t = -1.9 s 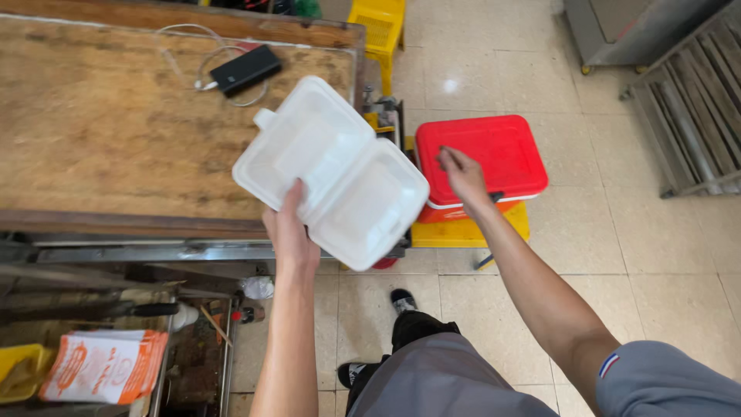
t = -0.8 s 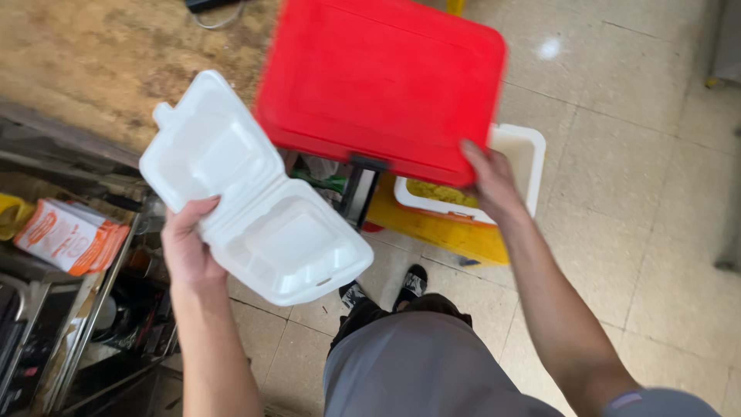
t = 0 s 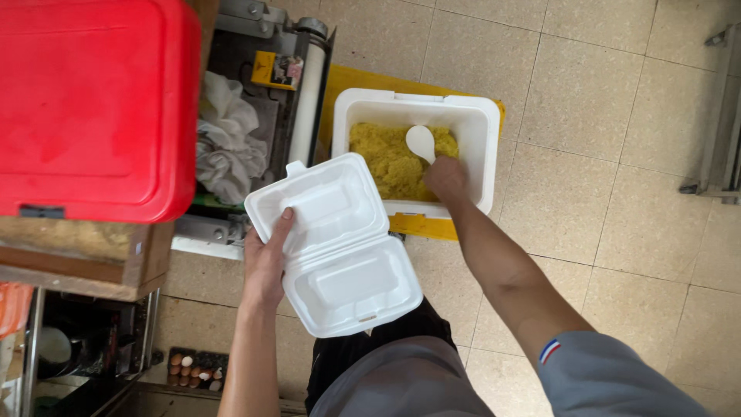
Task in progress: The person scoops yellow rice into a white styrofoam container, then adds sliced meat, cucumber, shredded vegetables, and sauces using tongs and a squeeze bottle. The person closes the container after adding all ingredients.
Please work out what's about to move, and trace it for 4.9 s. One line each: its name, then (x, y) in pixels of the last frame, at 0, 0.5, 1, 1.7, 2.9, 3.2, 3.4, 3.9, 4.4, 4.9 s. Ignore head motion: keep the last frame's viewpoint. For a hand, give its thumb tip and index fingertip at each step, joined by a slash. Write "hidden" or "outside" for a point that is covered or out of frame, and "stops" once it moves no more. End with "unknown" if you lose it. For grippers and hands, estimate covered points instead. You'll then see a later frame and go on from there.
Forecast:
white styrofoam clamshell container: (336, 246) (357, 219) (357, 220) (361, 197) (366, 200) (361, 216) (346, 238) (353, 251) (353, 230) (389, 225)
white plastic rice paddle: (425, 148) (404, 129) (399, 123) (406, 128) (341, 180) (354, 180) (402, 146) (370, 147) (394, 150) (389, 175)
portion of yellow rice: hidden hidden hidden (388, 130) (344, 169) (340, 188) (326, 210) (326, 227) (326, 206) (373, 199)
left hand: (288, 214)/(288, 205) (329, 183)/(334, 186) (337, 173)/(342, 170) (323, 177)/(323, 176) (292, 166)/(327, 157) (292, 183)/(324, 173) (279, 205)/(310, 196) (280, 232)/(306, 218) (279, 210)/(304, 196) (319, 215)/(340, 199)
right hand: (426, 170)/(433, 169) (412, 139)/(413, 139) (404, 131)/(403, 135) (412, 138)/(407, 144) (374, 196)/(364, 172) (384, 195)/(375, 173) (418, 163)/(417, 157) (377, 154)/(378, 160) (404, 160)/(400, 168) (437, 229)/(425, 179)

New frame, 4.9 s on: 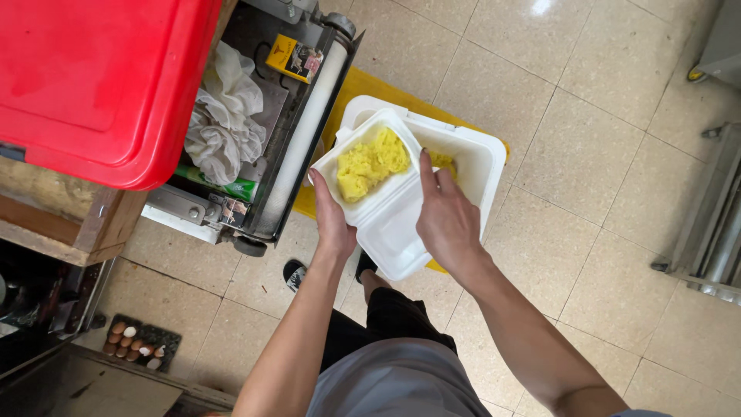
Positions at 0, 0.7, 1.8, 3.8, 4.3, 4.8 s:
white styrofoam clamshell container: (383, 195) (370, 218) (263, 180) (305, 350) (253, 282) (69, 258)
red cooler lid: (83, 75) (83, 75) outside hidden hidden hidden
white plastic rice paddle: (391, 143) (372, 187) (337, 126) hidden hidden hidden
portion of yellow rice: (370, 164) (358, 180) (230, 143) (303, 355) (219, 322) (21, 286)
left hand: (311, 171)/(337, 160) (351, 196)/(339, 175) (155, 150)/(209, 132) (361, 393)/(328, 400) outside outside
right hand: (433, 203)/(429, 148) (408, 219)/(391, 179) outside (231, 344)/(221, 339) (170, 300)/(181, 311) outside

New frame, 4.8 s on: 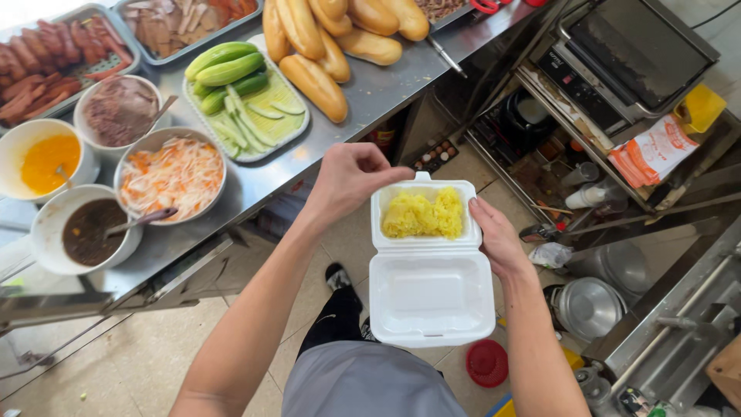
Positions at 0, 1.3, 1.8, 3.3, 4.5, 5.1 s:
white styrofoam clamshell container: (430, 261) (261, 40) (132, 224) (97, 225) (82, 168) (70, 166)
portion of yellow rice: (423, 215) (283, 77) (186, 224) (146, 222) (129, 149) (119, 144)
long metal pate spoon: (162, 110) (162, 110) (162, 110) (164, 137) (129, 95) (152, 122)
left hand: (396, 174)/(387, 176) (242, 120)/(248, 87) (139, 276)/(148, 234) (87, 282)/(103, 248) (101, 208)/(97, 174) (89, 204)/(88, 165)
right hand: (472, 204)/(454, 197) (304, 39)/(292, 68) (195, 140)/(174, 119) (181, 118)/(178, 124) (183, 93)/(164, 85) (206, 102)/(191, 102)

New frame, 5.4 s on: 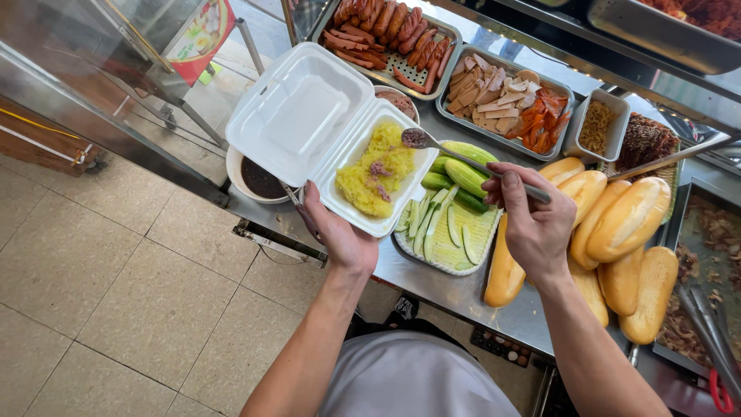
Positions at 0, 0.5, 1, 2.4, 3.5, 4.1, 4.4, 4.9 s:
white styrofoam clamshell container: (332, 139) (342, 151) (355, 151) (323, 145) (432, 188) (689, 343) (690, 331) (684, 320)
portion of yellow rice: (376, 170) (381, 181) (379, 175) (350, 172) (435, 241) (666, 388) (676, 378) (656, 346)
long metal pate spoon: (469, 162) (473, 168) (450, 195) (395, 163) hidden hidden hidden hidden
left hand: (309, 184)/(331, 152) (310, 194)/(333, 160) (305, 185)/(338, 154) (279, 173)/(311, 147) (377, 205)/(408, 185) (652, 334)/(654, 328) (654, 318)/(663, 324) (642, 302)/(653, 308)
right hand: (499, 179)/(486, 167) (512, 186)/(498, 174) (482, 242)/(478, 226) (437, 199)/(431, 186) (508, 218)/(508, 199) outside outside outside

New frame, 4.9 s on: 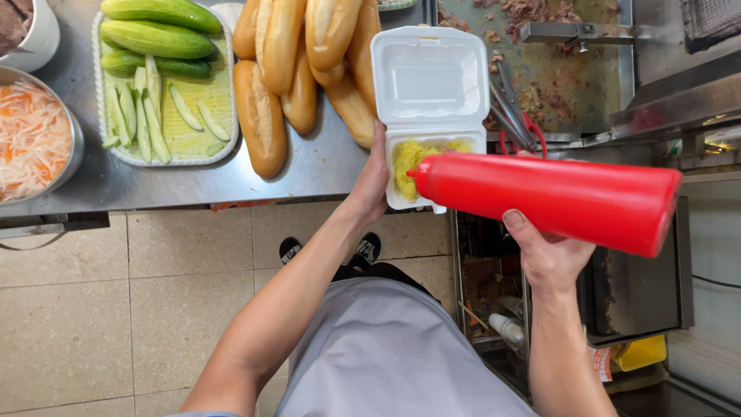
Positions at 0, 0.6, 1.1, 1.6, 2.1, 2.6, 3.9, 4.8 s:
white styrofoam clamshell container: (432, 119) (420, 123) (422, 123) (434, 120) (327, 161) (341, 180) outside outside
portion of yellow rice: (419, 160) (417, 171) (422, 172) (431, 169) (340, 204) (347, 217) (3, 101) outside
red squeeze bottle: (544, 199) (589, 214) (618, 221) (575, 184) (592, 180) (592, 180) (592, 180) hidden
metal tongs: (507, 116) (507, 116) (507, 116) (507, 116) (507, 116) (492, 112) outside outside
left hand: (378, 123)/(415, 120) (357, 127)/(402, 127) (363, 126)/(399, 126) (370, 124)/(410, 123) (278, 173)/(315, 161) (280, 189)/(313, 177) outside outside
right hand: (508, 211)/(568, 170) (552, 222)/(620, 191) (598, 216)/(666, 193) (632, 198)/(588, 177) (562, 166)/(540, 157) (487, 140)/(499, 127) outside outside

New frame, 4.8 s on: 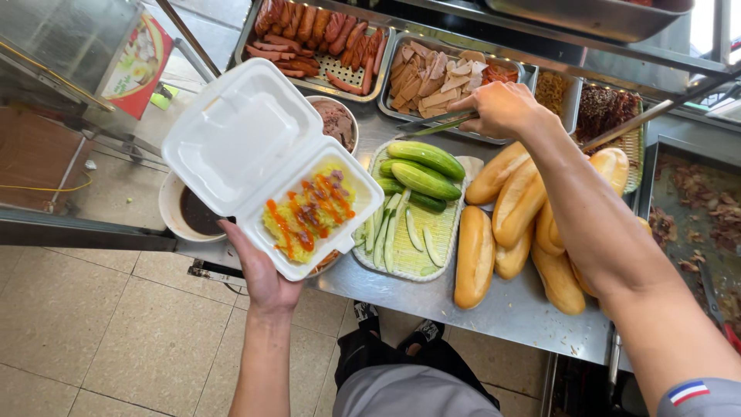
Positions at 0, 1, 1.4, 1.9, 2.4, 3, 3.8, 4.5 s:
white styrofoam clamshell container: (273, 169) (304, 138) (259, 174) (240, 184) (237, 191) (265, 190) (307, 191) (521, 257)
portion of yellow rice: (309, 213) (346, 168) (305, 202) (286, 212) (281, 217) (305, 222) (338, 237) (518, 293)
metal tongs: (438, 123) (387, 210) (379, 106) (305, 60) (277, 48) (337, 79) (386, 94) outside
pale pink slice of pork roll: hidden (320, 177) (290, 215) (270, 226) (265, 232) (288, 237) (318, 249) (510, 293)
red sausage strips: hidden hidden hidden hidden hidden (320, 67) (350, 53) (659, 258)
left hand: (219, 223)/(256, 180) (262, 194)/(289, 152) (221, 232)/(247, 187) (199, 245)/(233, 201) (192, 250)/(227, 208) (213, 244)/(249, 204) (254, 237)/(288, 201) (486, 254)/(496, 253)
right hand: (462, 131)/(449, 112) (458, 215)/(451, 184) (410, 116)/(411, 91) (350, 72)/(346, 50) (327, 62)/(320, 38) (365, 92)/(367, 72) (423, 121)/(427, 100) (724, 367)/(725, 339)

